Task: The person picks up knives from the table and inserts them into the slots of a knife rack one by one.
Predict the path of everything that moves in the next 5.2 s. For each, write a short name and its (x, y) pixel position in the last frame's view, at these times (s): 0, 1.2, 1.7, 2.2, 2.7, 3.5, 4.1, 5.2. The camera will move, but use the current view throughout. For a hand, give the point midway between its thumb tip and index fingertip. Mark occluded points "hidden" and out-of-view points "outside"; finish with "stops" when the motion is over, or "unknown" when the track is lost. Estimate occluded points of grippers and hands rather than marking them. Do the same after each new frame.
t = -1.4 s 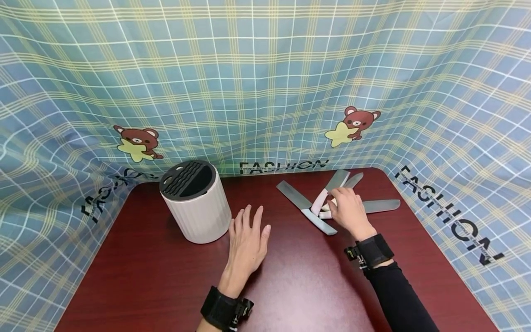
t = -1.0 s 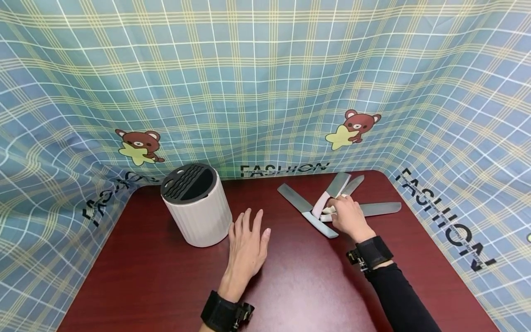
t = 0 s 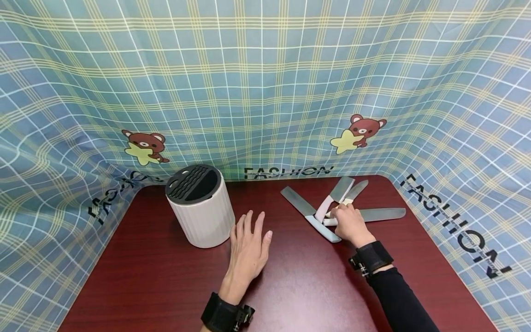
long white-handled knife: (367, 215) (366, 215) (365, 214) (366, 213) (369, 211) (375, 202) (366, 195) (349, 175)
right hand: (337, 223) (336, 222) (338, 223) (337, 218) (338, 213) (347, 200) (355, 188) (344, 168)

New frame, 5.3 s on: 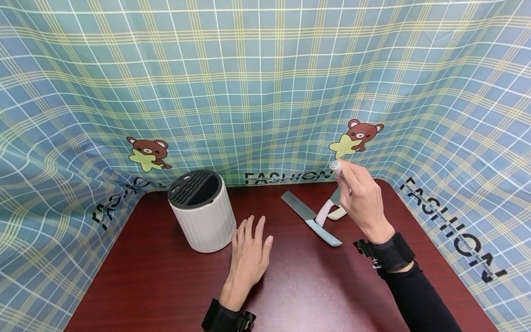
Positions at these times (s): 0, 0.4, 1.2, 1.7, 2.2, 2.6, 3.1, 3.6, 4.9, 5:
long white-handled knife: (344, 177) (337, 178) (318, 183) (304, 189) (291, 195) (284, 202) (276, 210) (267, 217) (263, 222) (262, 223)
right hand: (338, 169) (332, 170) (311, 175) (296, 184) (285, 191) (278, 199) (271, 208) (264, 216) (261, 221) (260, 221)

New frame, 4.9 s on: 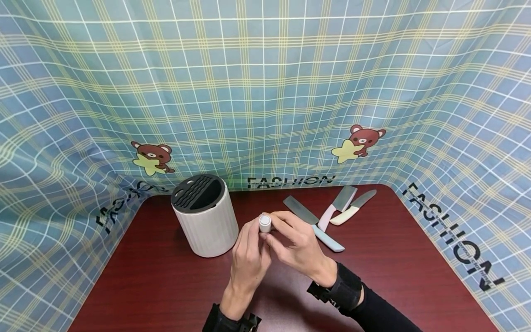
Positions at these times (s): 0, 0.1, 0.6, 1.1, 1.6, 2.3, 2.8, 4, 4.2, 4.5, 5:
long white-handled knife: (265, 227) (265, 228) (257, 223) (248, 208) (234, 188) (216, 166) (195, 157) (185, 152) (186, 151) (185, 147) (181, 142)
left hand: (265, 224) (265, 224) (259, 218) (250, 203) (234, 183) (210, 158) (189, 144) (177, 137) (176, 135) (176, 130) (170, 122)
right hand: (264, 226) (263, 226) (265, 226) (269, 224) (269, 227) (270, 232) stops

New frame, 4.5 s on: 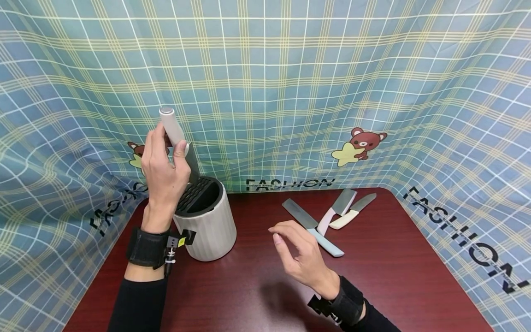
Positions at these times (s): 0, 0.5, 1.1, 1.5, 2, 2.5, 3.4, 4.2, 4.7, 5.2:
long white-handled knife: (184, 148) (178, 140) (168, 142) (171, 140) (171, 134) (173, 138) (177, 144) (177, 152) (179, 160) (183, 164)
left hand: (175, 129) (169, 121) (162, 118) (162, 120) (161, 114) (161, 114) (168, 125) (174, 136) (179, 144) (181, 149)

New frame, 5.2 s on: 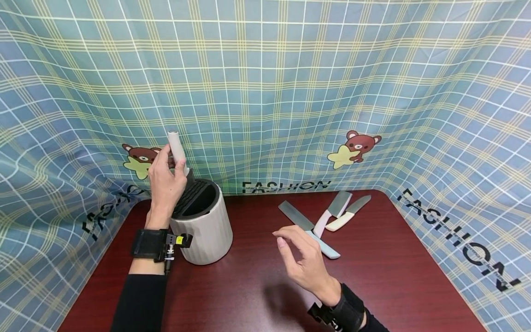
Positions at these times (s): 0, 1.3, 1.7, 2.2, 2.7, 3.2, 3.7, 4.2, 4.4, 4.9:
long white-handled knife: (183, 167) (186, 173) (187, 173) (189, 172) (186, 181) stops
left hand: (178, 151) (183, 164) (185, 165) (186, 165) (183, 162) (208, 169) (252, 202) (267, 226) (268, 229) (267, 234)
right hand: (277, 239) (278, 237) (278, 237) (279, 238) (282, 236) (285, 233) (298, 222) (317, 207) (323, 202) (328, 201)

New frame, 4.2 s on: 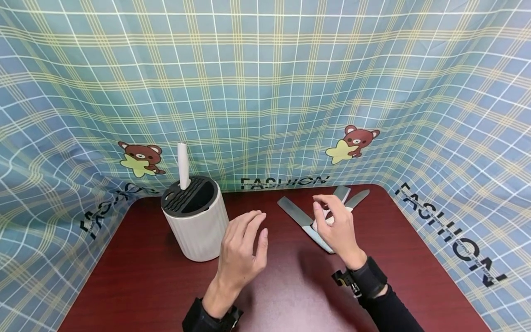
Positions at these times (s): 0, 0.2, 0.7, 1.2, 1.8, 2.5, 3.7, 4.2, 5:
small cream-handled knife: (349, 206) (349, 206) (349, 206) (349, 206) (349, 206) (341, 206) (337, 207) stops
left hand: (266, 222) (267, 225) (266, 230) (264, 233) (262, 233) (261, 234) (257, 234) stops
right hand: (316, 202) (322, 198) (327, 196) (333, 204) (338, 215) (337, 221) (338, 222) (340, 222) (338, 215)

